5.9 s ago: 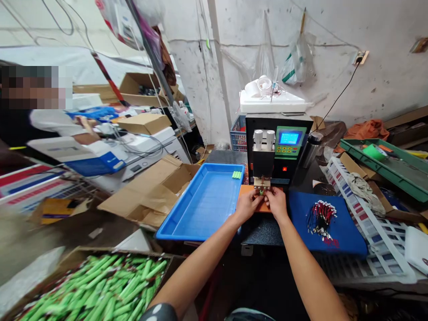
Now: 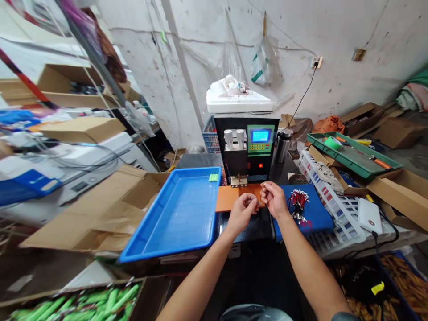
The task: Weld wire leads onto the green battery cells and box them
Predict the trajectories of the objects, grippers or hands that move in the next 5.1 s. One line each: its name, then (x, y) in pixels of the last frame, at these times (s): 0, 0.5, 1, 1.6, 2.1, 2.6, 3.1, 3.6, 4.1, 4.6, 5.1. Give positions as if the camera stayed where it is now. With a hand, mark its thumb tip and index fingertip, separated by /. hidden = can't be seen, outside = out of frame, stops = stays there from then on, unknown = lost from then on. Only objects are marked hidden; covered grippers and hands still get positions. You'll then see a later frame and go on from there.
green battery cell: (211, 177) (211, 177) (211, 177) (207, 179) (226, 189) (232, 190) (238, 192) (240, 191) stops
red and black wire lead: (261, 196) (246, 204) (252, 192) (246, 193) (249, 195) (246, 194) (243, 193) (244, 192) (243, 193) (243, 192) (246, 199)
left hand: (260, 198)/(257, 202) (251, 205)/(246, 209) (211, 181)/(210, 184) (210, 185)/(209, 182) (228, 194)/(227, 190) unknown
right hand: (266, 185)/(262, 185) (247, 203)/(247, 203) (252, 188)/(252, 190) (250, 189)/(251, 190) (249, 190)/(250, 190) (246, 189)/(248, 189) (244, 188)/(244, 188) (243, 188)/(242, 188) (242, 188)/(240, 188) (242, 188)/(240, 189) (246, 194)/(247, 195)

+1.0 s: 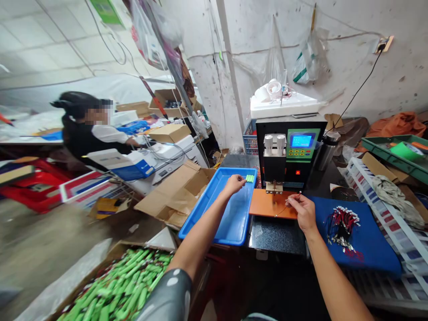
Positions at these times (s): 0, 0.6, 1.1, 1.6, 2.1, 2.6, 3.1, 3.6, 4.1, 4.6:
green battery cell: (247, 178) (244, 179) (260, 193) (266, 196) (272, 198) (274, 198) (274, 197) (274, 197) (275, 201) (278, 205)
red and black wire lead: (288, 202) (281, 202) (284, 204) (281, 203) (278, 201) (278, 200) (278, 200) (278, 199) (280, 208) (278, 217)
left hand: (248, 182)/(246, 185) (246, 186)/(245, 183) (262, 199)/(262, 195) unknown
right hand: (288, 198)/(288, 200) (286, 198)/(286, 199) (284, 199)/(284, 198) (281, 198)/(283, 198) (279, 196)/(279, 195) (278, 195)/(276, 195) (277, 195)/(275, 195) (277, 196)/(275, 195) (281, 203)/(282, 204) (272, 223)/(274, 223)

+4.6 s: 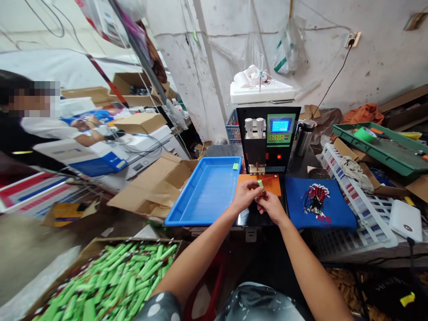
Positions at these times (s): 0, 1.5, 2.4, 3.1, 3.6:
red and black wire lead: (261, 193) (262, 181) stops
right hand: (255, 199)/(257, 200) (262, 175)/(263, 179) stops

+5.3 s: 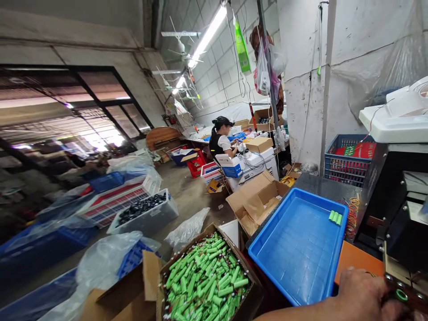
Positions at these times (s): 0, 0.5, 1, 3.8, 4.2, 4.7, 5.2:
left hand: (413, 313)/(403, 302) (409, 315)/(400, 307) (410, 311)/(397, 301) (302, 276)/(307, 278) outside outside outside

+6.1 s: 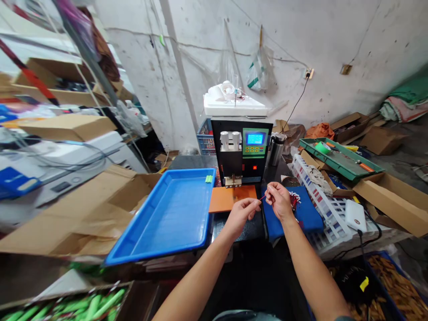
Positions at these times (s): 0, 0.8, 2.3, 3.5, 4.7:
green battery cell: (207, 179) (207, 179) (234, 192) (233, 192) (236, 194)
red and black wire lead: (263, 196) (241, 204) (241, 195) (238, 193) (240, 204)
left hand: (260, 201)/(260, 205) (227, 197)/(227, 202) (236, 196)/(236, 193) (239, 194)/(238, 191) (239, 198)/(237, 198)
right hand: (268, 186)/(269, 187) (243, 201)/(243, 202) (243, 189)/(245, 192) (237, 189)/(235, 189) (240, 205)/(241, 204)

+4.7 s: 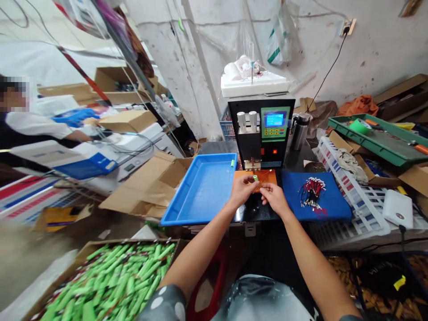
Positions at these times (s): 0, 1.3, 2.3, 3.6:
red and black wire lead: (259, 187) (258, 182) (257, 177) (258, 178)
right hand: (259, 189)/(261, 187) (259, 178)/(261, 179) (255, 172)/(256, 176) (254, 177)/(259, 176)

